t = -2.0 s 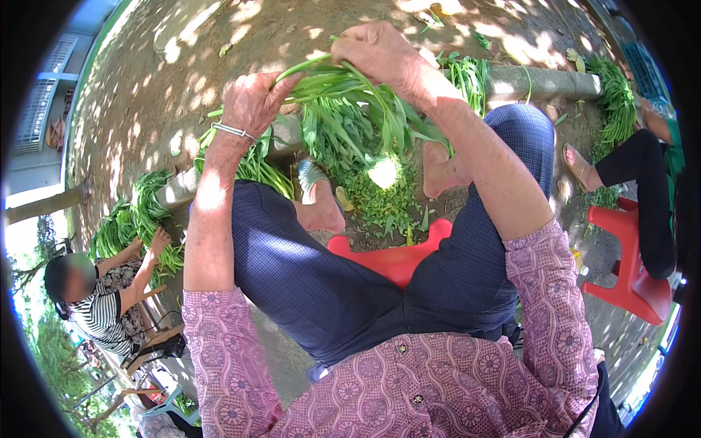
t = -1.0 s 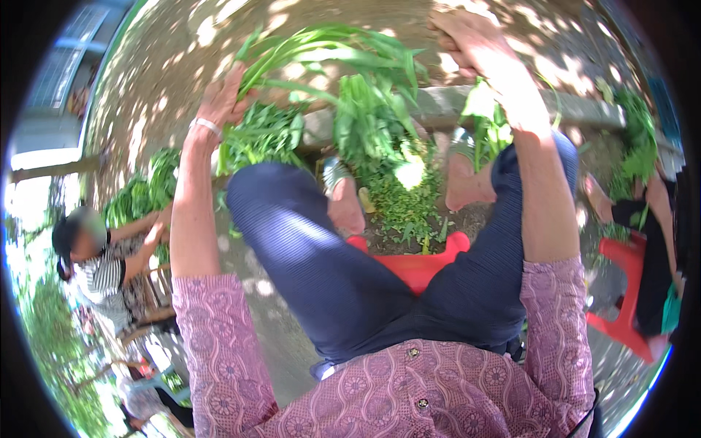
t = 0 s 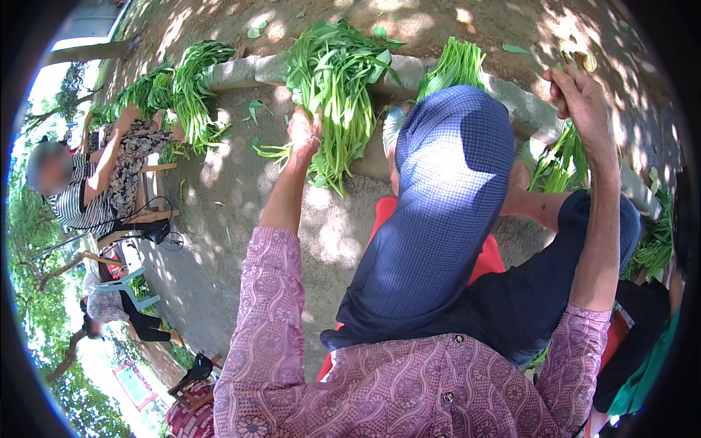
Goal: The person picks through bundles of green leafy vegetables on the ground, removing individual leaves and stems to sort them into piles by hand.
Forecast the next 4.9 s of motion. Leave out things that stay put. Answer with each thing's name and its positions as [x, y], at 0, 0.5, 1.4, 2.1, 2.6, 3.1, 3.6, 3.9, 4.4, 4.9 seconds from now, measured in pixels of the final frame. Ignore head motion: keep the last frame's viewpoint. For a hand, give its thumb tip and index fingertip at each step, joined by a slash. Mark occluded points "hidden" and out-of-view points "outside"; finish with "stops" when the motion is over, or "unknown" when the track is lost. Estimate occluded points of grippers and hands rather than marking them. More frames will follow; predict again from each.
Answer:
left hand: [319, 109]/[305, 110] [317, 112]/[307, 109] [420, 90]/[419, 69] [449, 103]/[446, 88] [445, 103]/[437, 93] [451, 97]/[436, 88] [462, 96]/[446, 86] [466, 96]/[449, 85] [469, 96]/[453, 86] [489, 100]/[476, 89]
right hand: [555, 69]/[546, 79] [521, 73]/[535, 89] [456, 45]/[464, 57] [589, 50]/[588, 60] [580, 202]/[579, 203] [565, 163]/[579, 173] [556, 157]/[569, 165] [551, 163]/[564, 168] [541, 153]/[554, 160] [556, 155]/[557, 159]

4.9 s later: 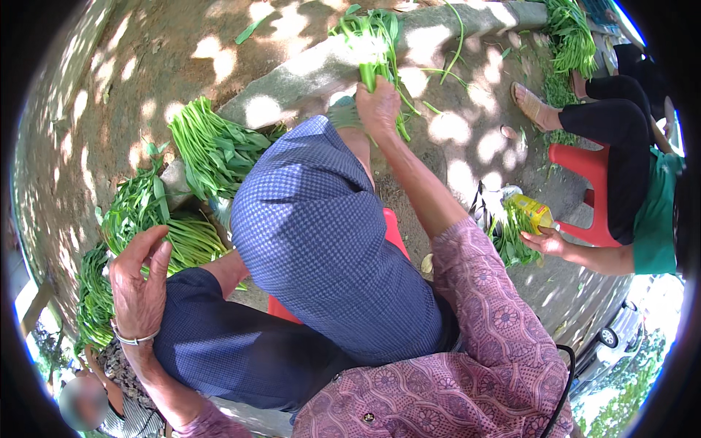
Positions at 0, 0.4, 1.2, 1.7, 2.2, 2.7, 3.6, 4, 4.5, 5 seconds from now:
long-stalked water spinach handful: [369, 57] [380, 65] [303, 35] [204, 20] [121, 62] [147, 112] [110, 122] [65, 173] [83, 246] [145, 256]
small water spinach bundle: [389, 60] [379, 59] [363, 57] [374, 53] [375, 69] stops
left hand: [166, 244]/[162, 231] [334, 94]/[332, 96] [312, 50]/[308, 53] [200, 26]/[216, 41] [112, 127]/[143, 127] [127, 162]/[177, 168] [97, 141]/[122, 127] [53, 167]/[63, 163] [87, 239]/[92, 242] [162, 265]/[160, 271]
right hand: [362, 87]/[369, 87] [363, 69]/[366, 78] [353, 106]/[386, 88] [367, 100]/[384, 96] [415, 33]/[415, 41] outside outside [194, 2]/outside [188, 37]/[201, 17] [180, 62]/[192, 39]

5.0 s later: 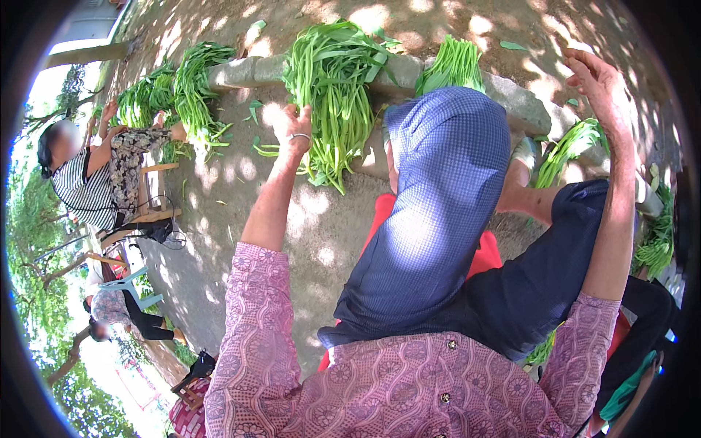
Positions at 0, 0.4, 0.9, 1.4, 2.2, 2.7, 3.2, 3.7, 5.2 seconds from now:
left hand: [313, 104]/[302, 106] [320, 115]/[310, 119] [346, 115]/[301, 104] [320, 113]/[303, 105] [511, 79]/[510, 62] [532, 107]/[521, 91] [529, 113]/[525, 102] [511, 103]/[505, 92] [515, 122]/[508, 110]
right hand: [576, 63]/[571, 53] [575, 65]/[571, 56] [566, 66]/[562, 57] [600, 73]/[594, 67] [588, 65]/[574, 70] [548, 230]/[542, 231] [539, 215]/[534, 217] [566, 195]/[563, 195] [561, 206]/[564, 208]

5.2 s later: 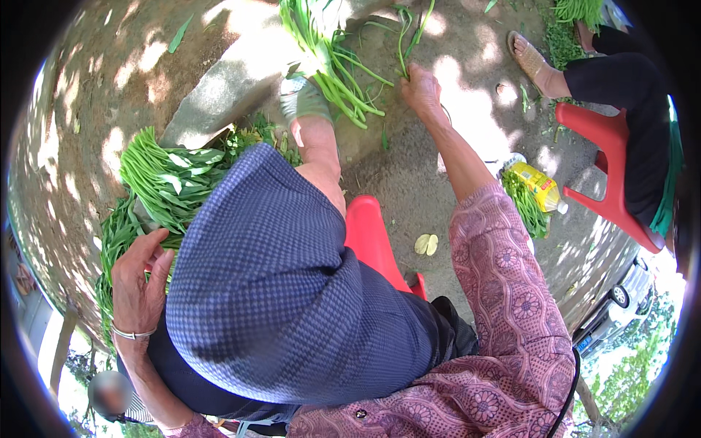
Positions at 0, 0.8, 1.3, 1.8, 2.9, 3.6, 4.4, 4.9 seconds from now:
single thin water spinach stem: [416, 38] [394, 111] [529, 56] hidden [99, 379] outside [123, 437] outside
left hand: [168, 255]/[161, 236] [162, 263]/[161, 240] [125, 263]/[125, 240] [79, 303]/[90, 275] [94, 290]/[95, 284] [113, 338]/[121, 337] [97, 331]/[107, 328] [92, 349]/[98, 339]
right hand: [402, 80]/[409, 74] [369, 151]/[371, 154] [386, 64]/[381, 71] [111, 313]/[121, 291] [145, 300]/[149, 283] [153, 341]/[168, 329] [146, 337]/[161, 323] [134, 345]/[140, 337]

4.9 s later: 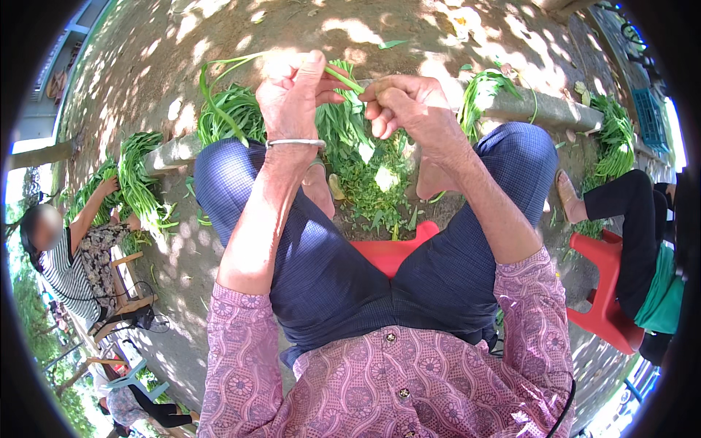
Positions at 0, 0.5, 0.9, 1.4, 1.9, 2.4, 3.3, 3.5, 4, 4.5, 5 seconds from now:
single thin water spinach stem: [279, 53] [294, 49] [293, 58] [293, 64] [284, 63] [308, 56] [313, 59] [317, 63] [313, 61] [310, 60] [295, 59]
left hand: [314, 55]/[323, 64] [347, 69]/[345, 81] [335, 63]/[342, 81] [304, 57]/[320, 65] [309, 60]/[321, 66] [331, 63]/[344, 75] [328, 64]/[341, 73] [337, 73]/[348, 81] [329, 66]/[336, 79] [318, 59]/[325, 65] [314, 63]/[325, 66]
right hand: [387, 92]/[367, 101] [371, 106]/[362, 127] [375, 105]/[367, 121] [385, 89]/[370, 100] [352, 128]/[339, 129] [364, 104]/[361, 120] [378, 97]/[358, 99] [368, 98]/[353, 112] [362, 110]/[362, 124] [372, 93]/[373, 104] [355, 119]/[339, 119]

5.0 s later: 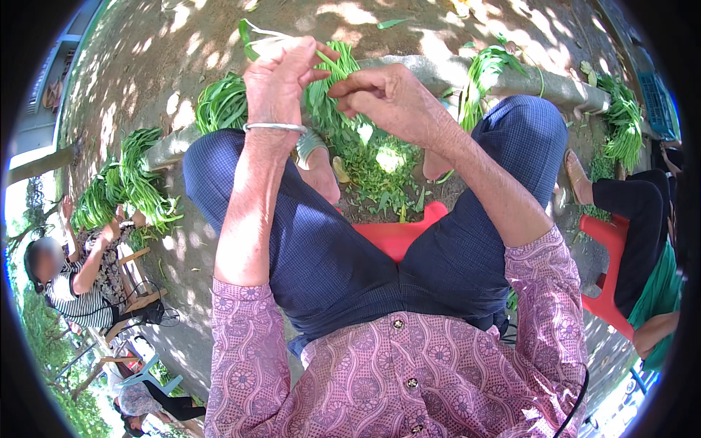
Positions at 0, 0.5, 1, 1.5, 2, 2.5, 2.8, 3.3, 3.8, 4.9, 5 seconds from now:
single thin water spinach stem: [287, 38] [315, 40] [310, 42] [309, 38] [315, 42] [322, 41] [323, 41] [320, 43] [327, 41] stops
left hand: [308, 41]/[320, 43] [329, 42]/[338, 53] [317, 39]/[330, 50] [321, 39]/[334, 47] [325, 44]/[335, 55] [328, 39]/[343, 53] [338, 45]/[348, 60] [327, 39]/[341, 48] [340, 47]/[352, 55] stops
right hand: [355, 97]/[339, 98] [360, 85]/[352, 97] [366, 76]/[360, 91] [364, 68]/[351, 86] [367, 79]/[368, 97] [370, 73]/[355, 88] [363, 79]/[358, 101] [371, 73]/[361, 88] [367, 76]/[355, 90] [363, 77]/[357, 97] [364, 78]/[358, 97]

